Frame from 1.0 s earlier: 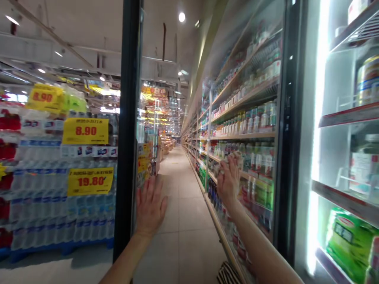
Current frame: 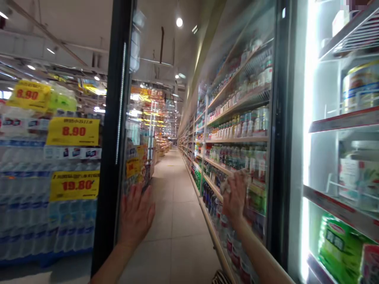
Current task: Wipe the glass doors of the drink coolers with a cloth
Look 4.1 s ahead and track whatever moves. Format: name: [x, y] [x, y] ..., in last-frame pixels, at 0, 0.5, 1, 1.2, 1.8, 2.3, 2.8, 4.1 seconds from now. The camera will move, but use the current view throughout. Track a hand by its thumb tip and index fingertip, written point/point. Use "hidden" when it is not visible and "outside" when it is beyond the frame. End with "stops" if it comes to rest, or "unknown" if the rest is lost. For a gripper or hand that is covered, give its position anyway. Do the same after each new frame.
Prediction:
crumpled beige patterned cloth: [236, 182] [227, 190] [214, 202] [235, 196] [197, 208] [186, 213] [201, 209] [199, 180]
left hand: [152, 202]/[150, 188] [153, 204]/[150, 187] [153, 210]/[150, 193] [154, 221]/[153, 204] [153, 225]/[153, 208] [153, 226]/[153, 209] stops
right hand: [229, 190]/[230, 177] [221, 202]/[220, 189] [212, 216]/[210, 202] [218, 209]/[220, 194] [198, 220]/[193, 206] [187, 229]/[180, 216] [192, 227]/[187, 213] [187, 201]/[183, 189]

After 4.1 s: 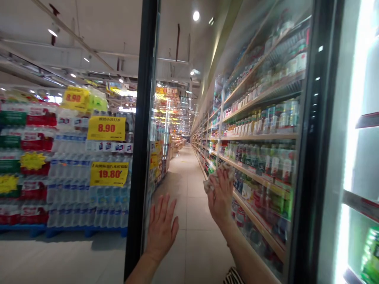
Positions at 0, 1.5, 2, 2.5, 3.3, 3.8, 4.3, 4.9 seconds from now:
crumpled beige patterned cloth: [219, 176] [191, 188] [158, 175] [178, 140] [246, 146] [245, 159] [262, 172] [259, 192]
left hand: [173, 217]/[175, 201] [168, 224]/[174, 208] [158, 222]/[161, 213] [165, 204]/[168, 194] [177, 167]/[174, 150] [206, 171]/[206, 156] [209, 179]/[212, 164] [208, 180]/[211, 165]
right hand: [207, 195]/[203, 184] [186, 206]/[179, 196] [159, 188]/[151, 179] [171, 161]/[165, 150] [228, 161]/[227, 148] [242, 169]/[239, 157] [250, 185]/[247, 171] [252, 204]/[251, 189]

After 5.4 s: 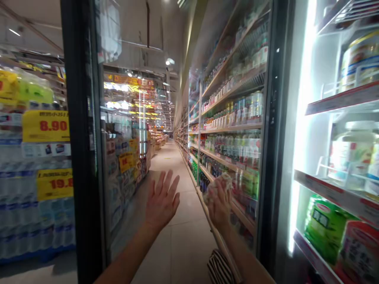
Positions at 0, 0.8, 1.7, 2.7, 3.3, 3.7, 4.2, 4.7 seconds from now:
crumpled beige patterned cloth: [219, 187] [229, 185] [222, 197] [227, 183] [210, 172] [225, 154] [219, 148] [206, 149]
left hand: [175, 192]/[178, 176] [176, 197]/[178, 182] [177, 199]/[177, 182] [176, 201]/[177, 185] [176, 202]/[177, 186] [174, 203]/[176, 186] [159, 174]/[155, 157] [157, 174]/[154, 158]
right hand: [211, 201]/[207, 188] [215, 203]/[216, 188] [217, 211]/[215, 197] [213, 196]/[215, 182] [207, 183]/[204, 169] [215, 167]/[214, 153] [208, 164]/[206, 150] [207, 160]/[202, 148]

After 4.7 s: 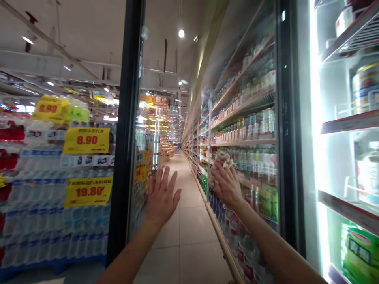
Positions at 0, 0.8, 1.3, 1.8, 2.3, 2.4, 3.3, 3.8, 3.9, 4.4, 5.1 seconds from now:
crumpled beige patterned cloth: [223, 164] [231, 164] [216, 156] [242, 156] [264, 165] [253, 165] [199, 176] [240, 158] [247, 159] [208, 162] [210, 166]
left hand: [178, 187]/[176, 172] [178, 188]/[176, 173] [177, 188]/[177, 172] [178, 188]/[176, 173] [177, 189]/[177, 172] [178, 189]/[177, 172] [178, 188]/[176, 173] [178, 189]/[177, 173] [178, 188]/[177, 173] [179, 189]/[176, 174] [172, 202]/[173, 186]
right hand: [224, 176]/[219, 163] [229, 177]/[225, 164] [211, 173]/[206, 163] [225, 169]/[223, 156] [253, 167]/[256, 156] [243, 172]/[245, 160] [204, 185]/[196, 175] [228, 173]/[226, 160] [234, 171]/[234, 157] [203, 180]/[198, 168] [200, 191]/[196, 177]

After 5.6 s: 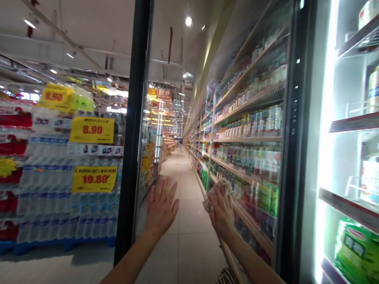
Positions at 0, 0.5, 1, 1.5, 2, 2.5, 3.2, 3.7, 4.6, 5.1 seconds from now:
crumpled beige patterned cloth: [219, 192] [224, 204] [234, 186] [237, 179] [234, 171] [196, 187] [183, 142] [196, 126] [245, 126] [241, 123]
left hand: [176, 198]/[177, 183] [176, 204]/[177, 188] [175, 204]/[177, 188] [174, 204]/[176, 189] [176, 205]/[176, 190] [171, 207]/[176, 192] [161, 202]/[164, 187] [168, 165]/[168, 149] [181, 146]/[178, 130] [183, 145]/[181, 128]
right hand: [215, 205]/[210, 193] [219, 211]/[214, 198] [226, 200]/[223, 187] [227, 196]/[226, 183] [223, 190]/[222, 177] [195, 200]/[189, 189] [177, 163]/[171, 150] [191, 141]/[186, 129] [234, 133]/[234, 121] [235, 132]/[235, 120]

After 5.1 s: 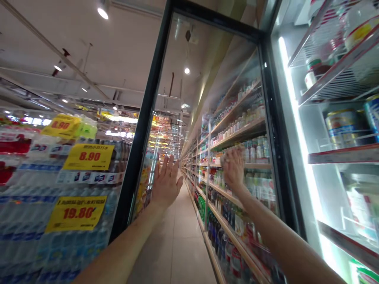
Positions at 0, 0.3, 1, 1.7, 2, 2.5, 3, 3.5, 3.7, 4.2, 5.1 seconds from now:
crumpled beige patterned cloth: [233, 155] [225, 143] [227, 145] [211, 156] [219, 172] [228, 184] [244, 179] [221, 190] [229, 191] [245, 200] [245, 203]
left hand: [180, 176]/[179, 160] [172, 176]/[169, 160] [159, 179]/[157, 160] [182, 187]/[180, 170] [184, 189]/[181, 173] [182, 187]/[180, 170] [182, 190]/[181, 173] [182, 191]/[181, 174] [182, 191]/[181, 174] [183, 196]/[183, 178] [185, 206]/[184, 189]
right hand: [229, 162]/[228, 152] [217, 149]/[218, 140] [215, 149]/[217, 140] [206, 169]/[203, 157] [216, 183]/[214, 166] [225, 195]/[222, 183] [229, 189]/[228, 176] [223, 203]/[221, 189] [219, 210]/[215, 197] [232, 218]/[231, 201] [238, 217]/[236, 202]

